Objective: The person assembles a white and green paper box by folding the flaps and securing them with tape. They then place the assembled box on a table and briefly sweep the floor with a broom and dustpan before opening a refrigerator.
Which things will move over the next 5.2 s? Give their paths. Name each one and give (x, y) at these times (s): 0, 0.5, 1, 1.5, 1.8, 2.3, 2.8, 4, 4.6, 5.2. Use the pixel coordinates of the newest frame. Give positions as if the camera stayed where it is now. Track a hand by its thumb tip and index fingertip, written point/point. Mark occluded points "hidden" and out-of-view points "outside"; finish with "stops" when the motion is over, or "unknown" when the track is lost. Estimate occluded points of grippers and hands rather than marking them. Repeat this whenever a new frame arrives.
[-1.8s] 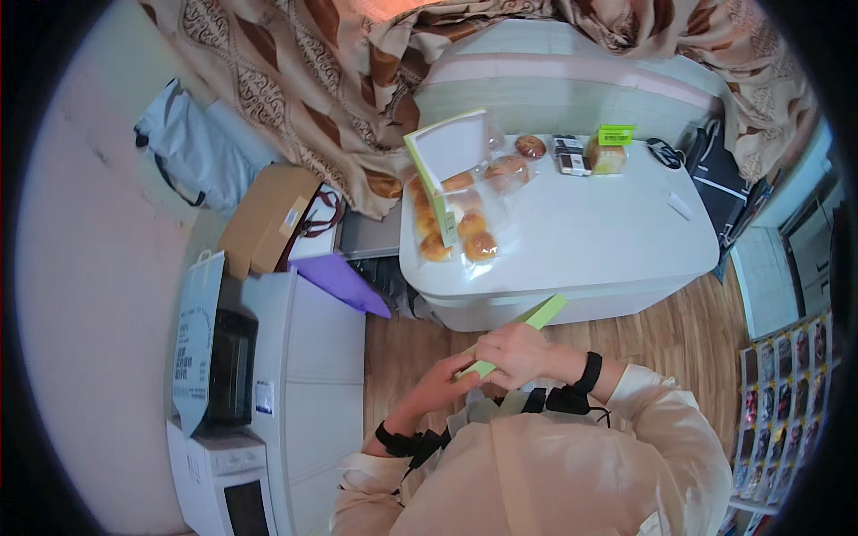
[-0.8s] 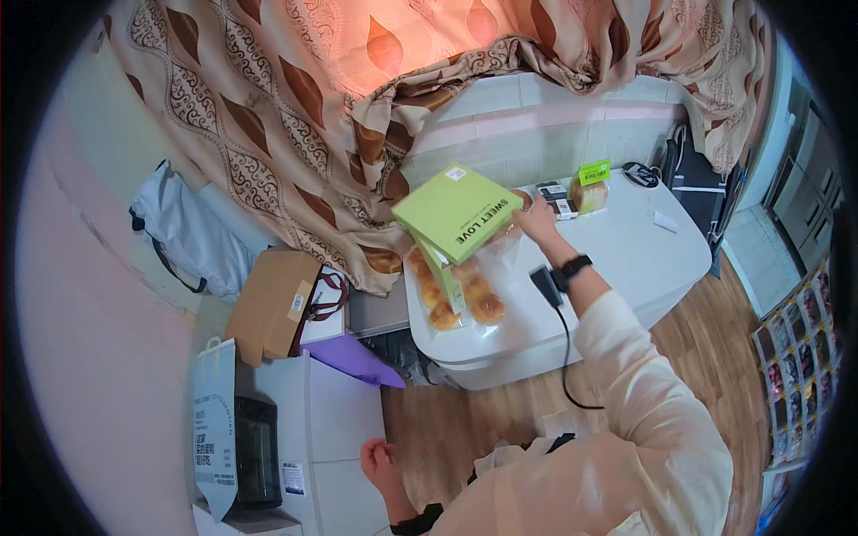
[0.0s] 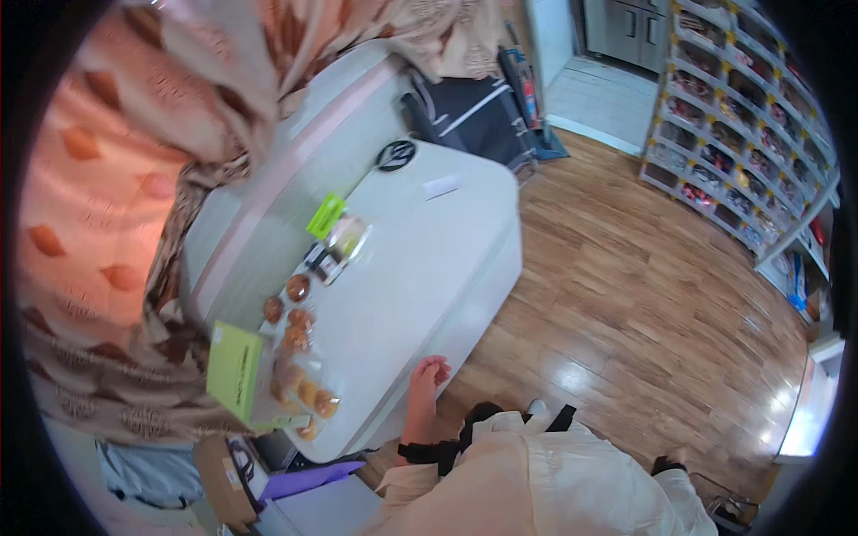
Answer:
broom with blue and gray handle: (532, 100) (532, 100) (532, 100) (532, 100) (532, 100) (553, 64) (597, 49) (714, 91) (732, 112) (735, 100)
blue long-handled dustpan: (550, 145) (550, 145) (550, 145) (550, 145) (548, 142) (571, 114) (606, 89) (682, 94) (700, 102) (705, 103)
left hand: (434, 367)/(440, 364) (519, 238)/(524, 242) (556, 120)/(557, 120) (504, 62)/(499, 59) (516, 74)/(505, 74) (557, 42)/(548, 36) (594, 35)/(590, 32) (675, 40)/(674, 39) (700, 52)/(700, 52) (705, 54)/(705, 54)
right hand: (659, 458)/(664, 453) (643, 379)/(643, 382) (656, 294)/(655, 301) (648, 115)/(648, 119) (643, 115)/(645, 120) (595, 48)/(592, 55) (591, 22)/(590, 27) (708, 69)/(707, 68) (728, 91)/(728, 92) (737, 80)/(737, 81)

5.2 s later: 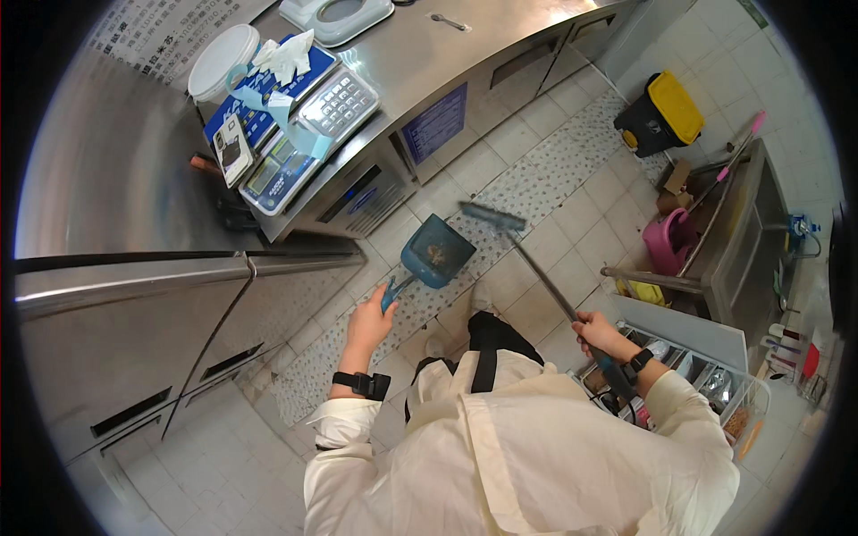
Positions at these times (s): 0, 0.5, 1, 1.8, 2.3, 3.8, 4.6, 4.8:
broom with blue and gray handle: (547, 284) (517, 316) (568, 248) (529, 252) (532, 266) (405, 473) outside outside
blue long-handled dustpan: (436, 252) (445, 256) (460, 251) (469, 207) (436, 247) (377, 459) outside outside
left hand: (395, 303)/(384, 283) (401, 311)/(390, 292) (401, 319)/(386, 305) (418, 247)/(401, 235) (402, 307)/(387, 292) (416, 482)/(400, 482) outside outside
right hand: (573, 322)/(573, 325) (545, 344)/(542, 345) (579, 271)/(579, 274) (569, 279)/(568, 282) (555, 298)/(548, 300) (420, 502)/(414, 519) outside outside

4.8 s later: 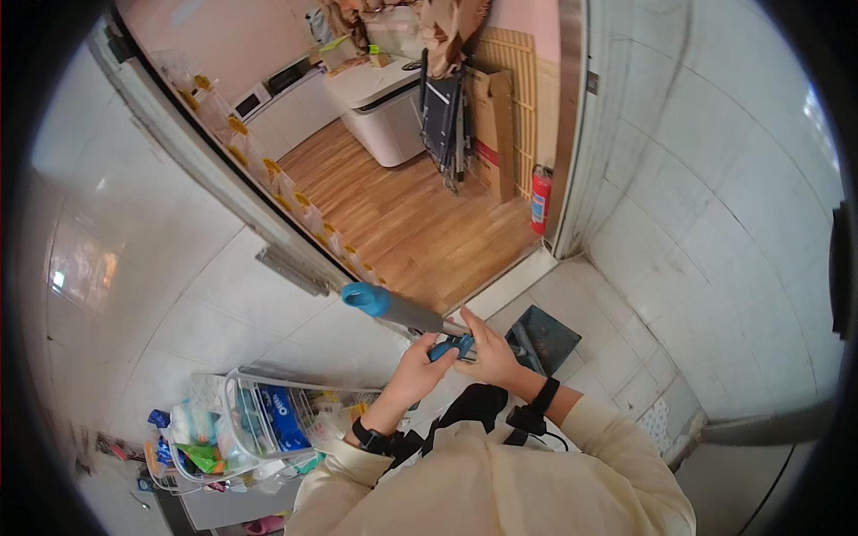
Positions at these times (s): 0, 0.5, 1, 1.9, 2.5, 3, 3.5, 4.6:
broom with blue and gray handle: (449, 328) (404, 186) (392, 110) (417, 149) hidden hidden hidden hidden
blue long-handled dustpan: (540, 340) (437, 184) (389, 168) (416, 175) hidden hidden hidden hidden
left hand: (457, 352)/(451, 327) (385, 195)/(376, 183) (353, 240)/(354, 242) (411, 237)/(405, 241) (595, 272)/(594, 285) (697, 353)/(718, 356) unknown
right hand: (455, 360)/(465, 311) (403, 195)/(402, 180) (387, 102)/(393, 98) (408, 147)/(409, 145) (406, 249)/(406, 253) (433, 371)/(432, 368) (479, 488)/(480, 485) unknown

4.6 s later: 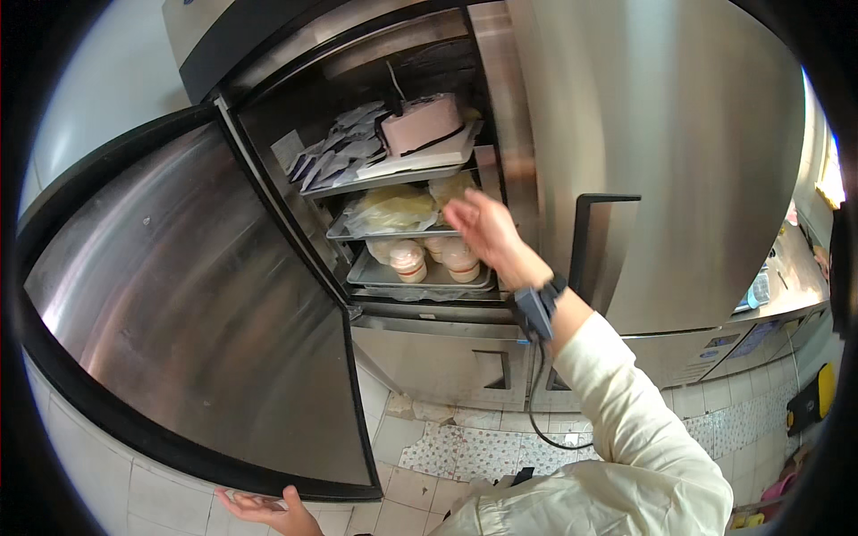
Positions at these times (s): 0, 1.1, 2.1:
pink cake with black ribbon on white board: (421, 129) (407, 124) (346, 188)
left hand: (271, 481)/(220, 490) (253, 467)/(211, 487) (260, 474)/(221, 470)
right hand: (469, 190)/(462, 190) (458, 128)/(447, 135) (480, 212)/(470, 214)

